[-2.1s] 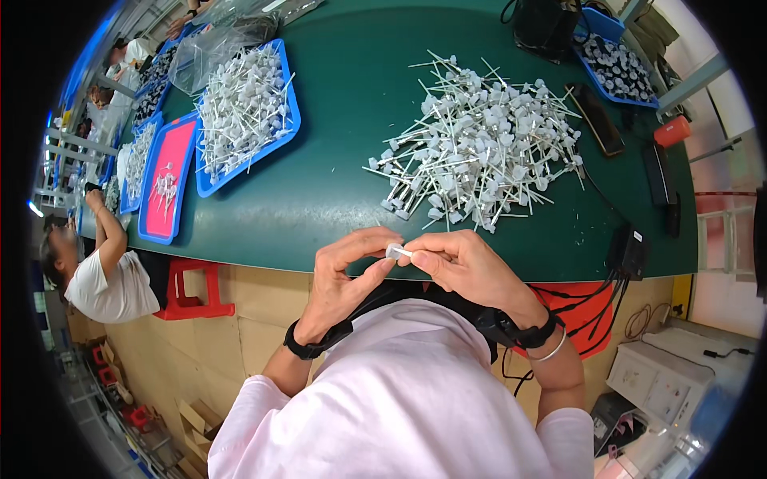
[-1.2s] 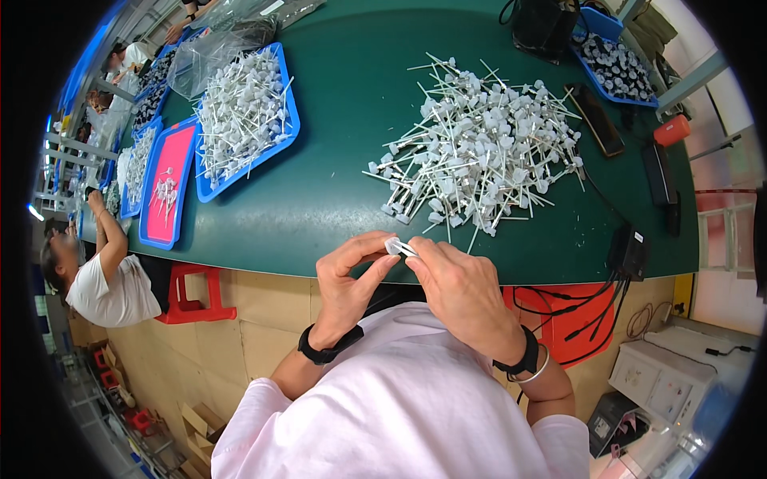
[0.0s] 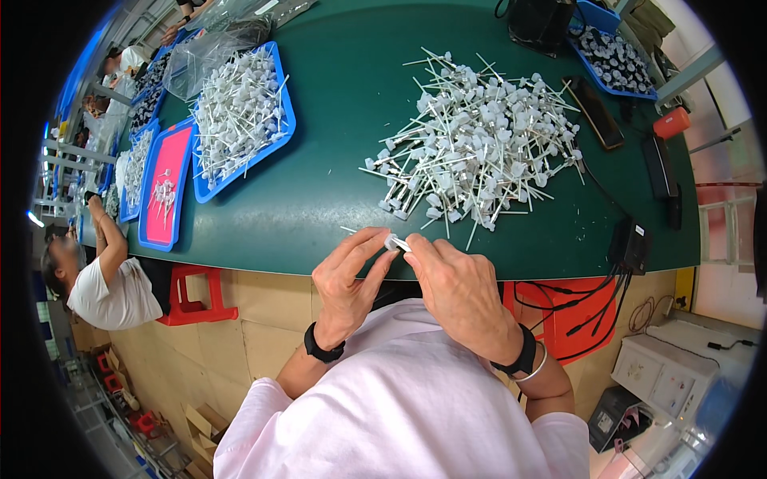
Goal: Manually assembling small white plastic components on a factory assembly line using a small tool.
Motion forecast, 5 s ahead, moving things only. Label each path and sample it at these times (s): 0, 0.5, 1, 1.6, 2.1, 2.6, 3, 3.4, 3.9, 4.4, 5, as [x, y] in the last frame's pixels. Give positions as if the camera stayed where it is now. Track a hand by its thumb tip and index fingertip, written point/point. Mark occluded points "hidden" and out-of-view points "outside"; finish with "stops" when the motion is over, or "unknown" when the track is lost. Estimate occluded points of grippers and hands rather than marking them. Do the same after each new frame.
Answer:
white-tipped tweezers: [409, 248] [409, 249] [411, 253] [424, 277] [425, 262] [400, 257] [398, 254] [394, 252] [395, 253] [423, 255] [417, 254]
white square-headed plastic component with stem: [391, 242] [389, 244] [388, 246] [382, 245] [373, 244] [373, 242] [373, 242] [375, 242] [372, 242] [369, 242] [367, 235]
left hand: [390, 254]/[385, 235] [388, 257]/[387, 238] [388, 260]/[390, 236] [383, 258]/[387, 237] [374, 246]/[381, 239] [374, 249]/[376, 235] [375, 249]/[375, 234] [377, 250]/[377, 236] [375, 249]/[375, 236] [373, 245]/[374, 237] [367, 239]/[373, 228]
right hand: [411, 257]/[420, 249] [411, 256]/[414, 248] [410, 251]/[406, 272] [418, 257]/[414, 288] [426, 252]/[420, 264] [401, 265]/[398, 250] [397, 263]/[395, 245] [401, 264]/[394, 243] [399, 264]/[396, 251] [420, 263]/[418, 249] [416, 260]/[414, 248]

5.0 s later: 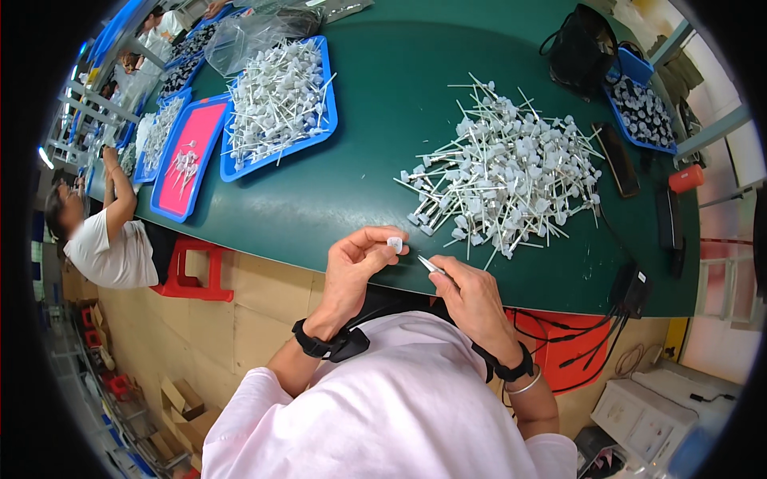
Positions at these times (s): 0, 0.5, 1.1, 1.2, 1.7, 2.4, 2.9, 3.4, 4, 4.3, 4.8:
white-tipped tweezers: [436, 269] [430, 269] [431, 268] [431, 268] [435, 268] [433, 270] [453, 263] [433, 261] [429, 260] [427, 253] [434, 259]
white square-headed plastic component with stem: [394, 244] [389, 244] [393, 241] [392, 242] [286, 134] hidden hidden hidden hidden hidden hidden
white square-headed plastic component with stem: hidden hidden hidden hidden hidden hidden [429, 211] [418, 251] stops
left hand: [394, 247]/[400, 238] [388, 244]/[396, 238] [389, 244]/[400, 234] [389, 244]/[400, 234] [281, 141]/[284, 134] [423, 190]/[430, 184] [426, 220]/[428, 207] [413, 261]/[417, 236] [412, 261]/[412, 240] stops
right hand: [435, 276]/[435, 264] [431, 273]/[430, 261] [431, 275]/[430, 263] [431, 275]/[430, 263] [435, 274]/[435, 263] [432, 278]/[432, 265] [452, 270]/[451, 255] [434, 271]/[438, 253] [435, 271]/[435, 250] [440, 269]/[436, 244] [435, 271]/[440, 250]

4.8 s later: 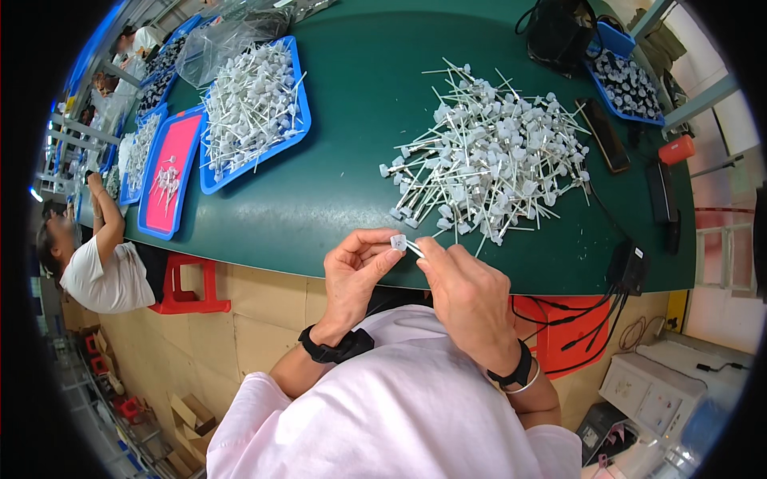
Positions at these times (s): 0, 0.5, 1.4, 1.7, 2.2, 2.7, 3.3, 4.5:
right hand: [422, 265]/[425, 243] [419, 263]/[420, 245] [418, 263]/[417, 247] [419, 260]/[414, 250] [415, 254]/[408, 274] [418, 265]/[421, 256] [410, 263]/[413, 246] [414, 253]/[409, 242]

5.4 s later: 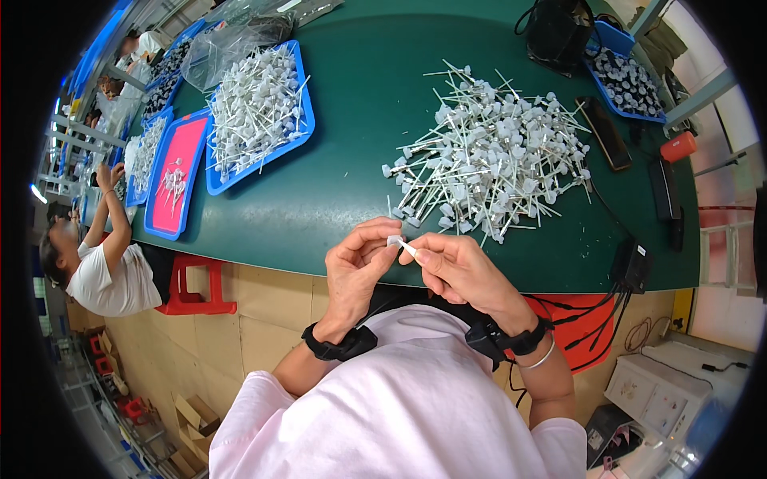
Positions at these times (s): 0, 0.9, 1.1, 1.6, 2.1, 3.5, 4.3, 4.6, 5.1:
white-tipped tweezers: [415, 254] [417, 253] [420, 252] [423, 254] [418, 253] [418, 262] [437, 254] [431, 237] [414, 241]
left hand: [394, 251]/[394, 230] [394, 253]/[397, 235] [395, 250]/[397, 233] [396, 248]/[397, 233] [394, 248]/[395, 234] [394, 251]/[395, 236] [397, 239]/[399, 225] [402, 241]/[407, 221] [394, 241]/[403, 229]
right hand: [416, 252]/[405, 266] [416, 251]/[410, 269] [421, 252]/[417, 263] [420, 262]/[420, 249] [419, 262]/[418, 248] [422, 254]/[405, 271] [435, 259]/[428, 249] [441, 254]/[434, 229] [440, 278]/[423, 231]

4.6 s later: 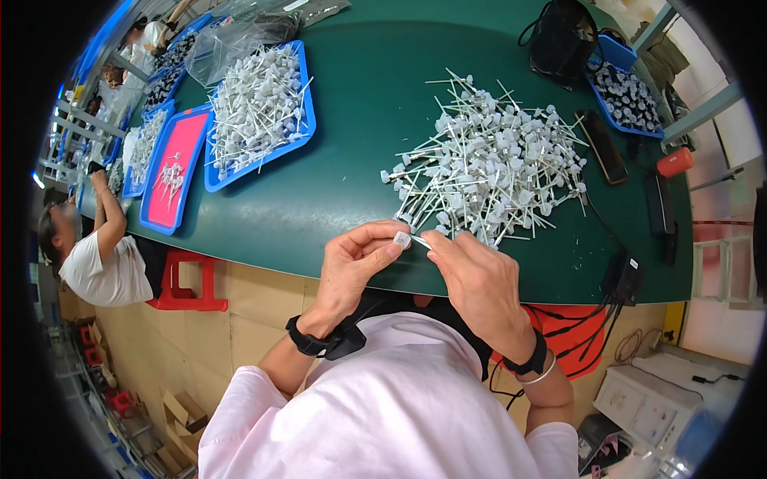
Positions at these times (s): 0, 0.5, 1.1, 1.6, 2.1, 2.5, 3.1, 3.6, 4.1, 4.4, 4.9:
white-tipped tweezers: [427, 244] [410, 247] [404, 236] [401, 262] [429, 256] [429, 263] [430, 262] [421, 285] [420, 285] [410, 277] [415, 260]
white square-headed plastic component with stem: [401, 239] [393, 243] [370, 234] [259, 146] hidden hidden hidden hidden hidden hidden hidden
white square-headed plastic component with stem: hidden hidden hidden hidden hidden hidden [432, 144] [401, 269] [403, 274] [394, 266] [400, 251]
left hand: [398, 247]/[403, 227] [390, 247]/[399, 235] [370, 232]/[376, 228] [262, 151]/[264, 143] [243, 116]/[235, 101] [396, 149]/[399, 143] [424, 153]/[421, 144] [398, 279]/[394, 268] [402, 288]/[406, 266] [396, 282]/[398, 257] [396, 264]/[404, 242]
right hand: [436, 261]/[430, 237] [434, 285]/[419, 238] [413, 250]/[407, 230] [407, 273]/[403, 257] [430, 264]/[428, 248] [428, 268]/[429, 253] [429, 266]/[428, 250] [419, 291]/[420, 273] [426, 295]/[423, 276] [415, 286]/[410, 268] [418, 270]/[411, 249]

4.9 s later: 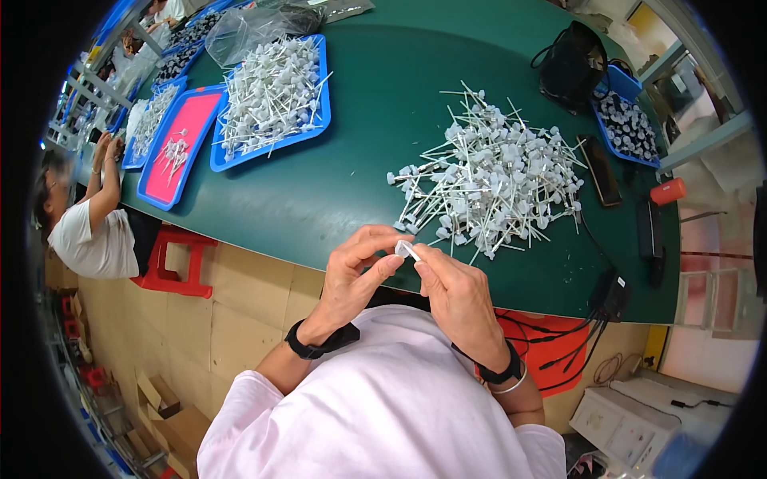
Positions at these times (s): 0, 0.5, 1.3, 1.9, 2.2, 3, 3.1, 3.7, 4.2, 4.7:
white-tipped tweezers: [417, 257] [416, 253] [412, 253] [413, 252] [409, 253] [399, 243] [400, 244] [398, 232] stops
white square-headed plastic component with stem: [403, 248] [401, 244] [395, 246] [395, 244] [393, 243] [383, 230] [383, 228] [383, 216] [377, 213] [382, 219]
left hand: [398, 260]/[408, 239] [397, 257]/[404, 235] [390, 257]/[398, 237] [391, 255]/[398, 234] [389, 254]/[395, 233] [382, 233]/[384, 225] [383, 231]/[385, 224] [380, 221]/[383, 209] [378, 226]/[375, 205] [386, 234]/[380, 211]
right hand: [419, 267]/[414, 246] [418, 262]/[412, 243] [413, 250]/[405, 264] [414, 247]/[403, 267] [411, 249]/[402, 270] [400, 256]/[405, 241] [400, 253]/[403, 241] [398, 242]/[402, 225] [398, 240]/[403, 222] [394, 238]/[399, 218]

